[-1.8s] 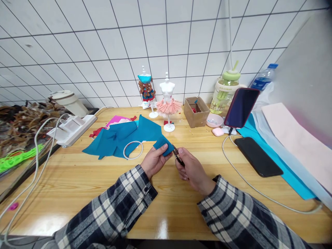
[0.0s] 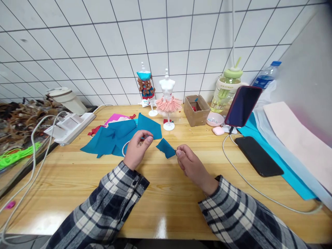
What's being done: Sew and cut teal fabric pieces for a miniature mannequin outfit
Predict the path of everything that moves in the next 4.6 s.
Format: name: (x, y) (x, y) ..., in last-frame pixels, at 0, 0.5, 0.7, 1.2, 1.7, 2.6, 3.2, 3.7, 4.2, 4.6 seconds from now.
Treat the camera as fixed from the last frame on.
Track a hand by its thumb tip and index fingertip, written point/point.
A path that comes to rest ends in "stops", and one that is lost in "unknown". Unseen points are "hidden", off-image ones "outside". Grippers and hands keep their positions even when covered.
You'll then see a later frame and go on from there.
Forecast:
black thread snips: (177, 153) (172, 156) (172, 158) hidden hidden (188, 148) (177, 152) stops
folded teal fabric piece: (167, 148) (162, 154) (161, 155) (163, 152) (166, 149) (171, 150) (166, 142) (169, 146) stops
right hand: (177, 150)/(178, 156) (173, 157)/(174, 160) (172, 158)/(174, 160) (171, 161)/(172, 161) (171, 161)/(172, 160) (178, 150)/(183, 153) (180, 148)/(178, 157) stops

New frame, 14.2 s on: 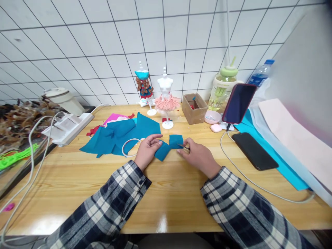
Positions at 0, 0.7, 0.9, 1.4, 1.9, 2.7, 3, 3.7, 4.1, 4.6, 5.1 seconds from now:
black thread snips: (185, 147) (184, 149) (186, 147) (184, 144) (184, 145) (179, 154) (184, 152) (198, 148) stops
folded teal fabric piece: (176, 141) (179, 144) (183, 141) (174, 152) (172, 149) (170, 157) (170, 155) (173, 157) (174, 155) (171, 155) (171, 153)
small teal fabric square: (162, 151) (166, 160) (165, 162) (152, 145) stops
left hand: (164, 143)/(163, 137) (172, 158)/(174, 156) (169, 156)/(171, 156) (174, 153)/(174, 150) (172, 150)/(164, 154) (169, 147)/(175, 146) (173, 150)/(173, 151) (175, 155)/(175, 156) (178, 159)/(179, 155) (173, 150)/(174, 148) (174, 150)/(175, 147)
right hand: (179, 149)/(185, 146) (182, 152)/(180, 145) (184, 150)/(186, 145) (179, 144)/(179, 148) (178, 149)/(177, 148) (177, 154)/(173, 153) unknown

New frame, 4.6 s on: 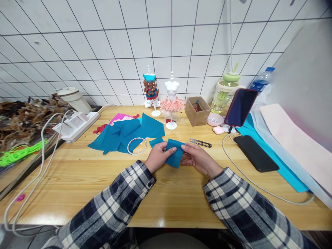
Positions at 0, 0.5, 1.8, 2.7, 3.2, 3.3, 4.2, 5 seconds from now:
folded teal fabric piece: (175, 153) (175, 152) (177, 149) (182, 149) (180, 151) (179, 148) (180, 146) (178, 153)
left hand: (178, 149)/(178, 147) (179, 148)/(178, 146) (179, 151)/(179, 149) (183, 155)/(183, 161) (183, 156)/(182, 157) (181, 154)/(180, 155) (176, 149)/(177, 148) (178, 149)/(177, 152)
right hand: (182, 145)/(179, 149) (179, 149)/(179, 149) (187, 146)/(183, 138) (186, 143)/(186, 143) (185, 143)/(185, 143) (185, 142)/(183, 142) (183, 151)/(182, 147) (182, 147)/(180, 147)

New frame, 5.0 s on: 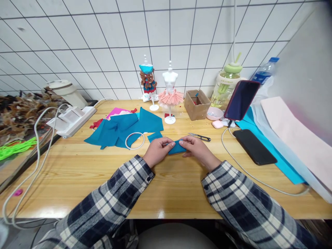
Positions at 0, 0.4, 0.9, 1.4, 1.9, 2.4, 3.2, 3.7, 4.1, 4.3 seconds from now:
folded teal fabric piece: (177, 147) (176, 154) (180, 147) (180, 149) (175, 142) (174, 147) (177, 140) (175, 142) stops
left hand: (176, 143)/(175, 147) (176, 148)/(176, 149) (178, 145)/(176, 147) (181, 154)/(176, 154) (180, 152)/(178, 153) (178, 148)/(176, 145) (177, 143)/(172, 138) (178, 145)/(173, 141) (178, 146)/(175, 140) (175, 144)/(175, 144)
right hand: (181, 141)/(179, 141) (178, 148)/(178, 147) (178, 143)/(178, 144) (178, 147)/(177, 146) (177, 147)/(177, 147) (178, 147)/(179, 148) (179, 144)/(179, 143) stops

